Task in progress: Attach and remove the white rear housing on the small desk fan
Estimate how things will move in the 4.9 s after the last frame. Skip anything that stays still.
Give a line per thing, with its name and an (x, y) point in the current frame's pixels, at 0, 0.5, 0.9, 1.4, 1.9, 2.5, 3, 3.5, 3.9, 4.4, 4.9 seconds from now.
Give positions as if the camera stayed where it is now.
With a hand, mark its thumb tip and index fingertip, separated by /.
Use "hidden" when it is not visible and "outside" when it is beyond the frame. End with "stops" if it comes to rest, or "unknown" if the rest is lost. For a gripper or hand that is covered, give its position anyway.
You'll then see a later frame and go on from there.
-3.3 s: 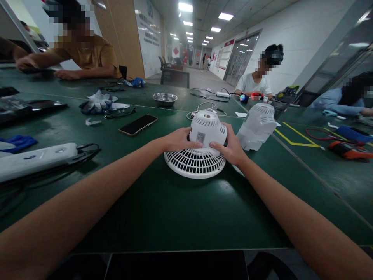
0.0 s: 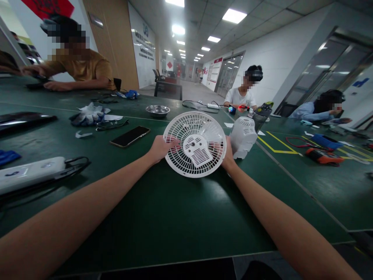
white vented rear housing: (245, 129) (245, 129) (246, 130) (246, 124) (227, 117) (249, 119) (249, 119) (248, 119) (248, 119) (243, 119) (244, 119)
stack of white plastic housings: (242, 139) (242, 139) (241, 139) (240, 132) (224, 123) (241, 131) (240, 132) (239, 133) stops
right hand: (211, 141)/(215, 134) (216, 143)/(223, 135) (242, 135)/(257, 128) (232, 139)/(250, 134) (216, 135)/(229, 128) (236, 137)/(254, 130) unknown

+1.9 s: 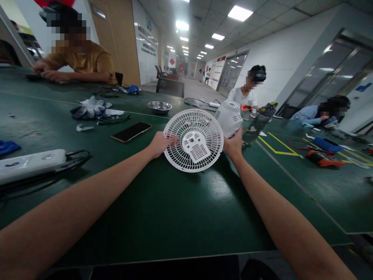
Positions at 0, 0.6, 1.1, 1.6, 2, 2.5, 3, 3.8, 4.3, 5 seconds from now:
white vented rear housing: (230, 115) (253, 119) (252, 118) (252, 118) (252, 118) (247, 118) (248, 118) (246, 118) (250, 109) (220, 136)
stack of white plastic housings: (227, 122) (244, 131) (243, 131) (242, 132) stops
right hand: (218, 133)/(231, 127) (238, 136)/(257, 130) unknown

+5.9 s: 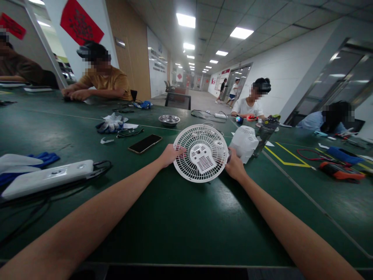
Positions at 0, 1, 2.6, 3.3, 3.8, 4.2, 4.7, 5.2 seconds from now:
white desk fan grille with motor: (200, 153) (201, 155) (189, 167) (190, 170) (190, 170) (189, 173) (190, 173) (189, 168)
white vented rear housing: (217, 151) (217, 148) (218, 149) (221, 150) (219, 147) (202, 152) (200, 153) (199, 145)
left hand: (188, 149)/(186, 150) (188, 149)/(186, 151) (179, 140)/(183, 149) (182, 147)/(183, 151) (183, 146)/(182, 151) (183, 146)/(183, 152) (184, 143)/(183, 152) (181, 141)/(180, 150)
right hand: (219, 160)/(227, 147) (219, 160)/(226, 147) (204, 170)/(208, 154) (228, 149)/(226, 146) (226, 147)/(220, 146) (205, 162)/(215, 141) (204, 164)/(210, 145) (203, 158)/(209, 139)

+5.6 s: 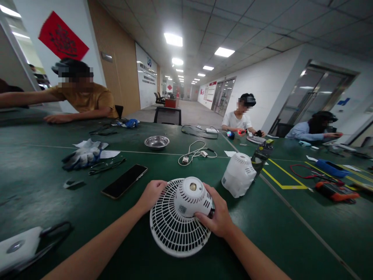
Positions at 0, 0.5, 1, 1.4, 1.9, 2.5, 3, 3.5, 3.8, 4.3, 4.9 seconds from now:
white desk fan grille with motor: (181, 219) (181, 221) (183, 237) (183, 238) (182, 235) (183, 237) (185, 235) (187, 236) (187, 234) (185, 221) (186, 216)
white vented rear housing: (193, 198) (192, 202) (196, 204) (196, 205) (195, 202) (195, 202) (192, 207) (194, 206) (193, 205) (194, 202) (198, 196)
left hand: (169, 181)/(170, 188) (167, 182)/(170, 184) (187, 220)/(187, 194) (186, 219)/(187, 194) (188, 219)/(187, 194) (186, 219)/(188, 195) (184, 222)/(186, 180) (188, 229)/(186, 181) (187, 230)/(185, 182) (171, 188)/(172, 177) (170, 186)/(171, 180)
right hand: (197, 213)/(202, 184) (197, 216)/(202, 186) (201, 216)/(205, 187) (201, 217)/(203, 188) (198, 218)/(204, 187) (197, 220)/(203, 189) (197, 228)/(201, 189) (201, 228)/(201, 191) (200, 229)/(199, 192) (201, 223)/(204, 187) (198, 218)/(209, 181)

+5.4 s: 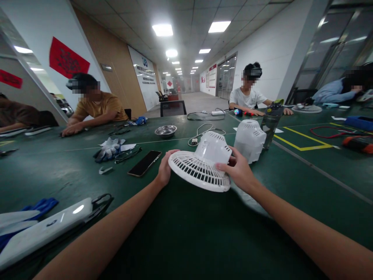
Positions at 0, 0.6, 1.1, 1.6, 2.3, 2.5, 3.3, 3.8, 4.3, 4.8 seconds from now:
white vented rear housing: (213, 151) (215, 162) (225, 155) (225, 156) (225, 156) (225, 156) (225, 156) hidden hidden hidden
white vented rear housing: (251, 134) (251, 134) (251, 134) (251, 134) (249, 132) (255, 125) (248, 122) (227, 128) (250, 127) (251, 128)
stack of white plastic housings: (249, 142) (249, 142) (249, 142) (249, 142) (248, 139) (249, 133) (240, 130) (226, 134) (246, 141) (245, 143)
left hand: (170, 151)/(180, 152) (189, 161)/(186, 162) stops
right hand: (215, 165)/(221, 147) (217, 161)/(208, 160) (223, 160)/(230, 143) (238, 150)/(243, 136) (242, 152)/(257, 144) (241, 148)/(257, 139) (231, 147)/(245, 139) (222, 153)/(233, 141) (242, 148)/(257, 138) (248, 141)/(268, 128)

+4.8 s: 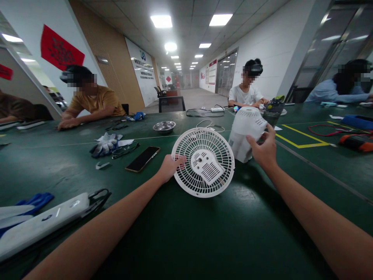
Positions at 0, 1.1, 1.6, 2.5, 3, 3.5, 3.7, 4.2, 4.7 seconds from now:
white desk fan grille with motor: (203, 163) (203, 163) (203, 162) (203, 163) (203, 163) (203, 163) (203, 163) (202, 162) (193, 177)
white vented rear housing: (251, 124) (256, 122) (225, 138) (223, 147) (218, 149) stops
left hand: (187, 156)/(186, 160) (187, 156)/(186, 160) (186, 156)/(186, 159) (187, 156)/(186, 160) (187, 156)/(186, 159) (187, 156)/(186, 159) (186, 156)/(186, 158) (180, 152)/(182, 158) unknown
right hand: (247, 137)/(268, 124) (248, 138)/(272, 121) (223, 151)/(236, 138) (222, 157)/(234, 150) (221, 158)/(224, 154) (215, 156)/(208, 163) (215, 155)/(209, 162) (215, 157)/(209, 158) (207, 174)/(217, 155)

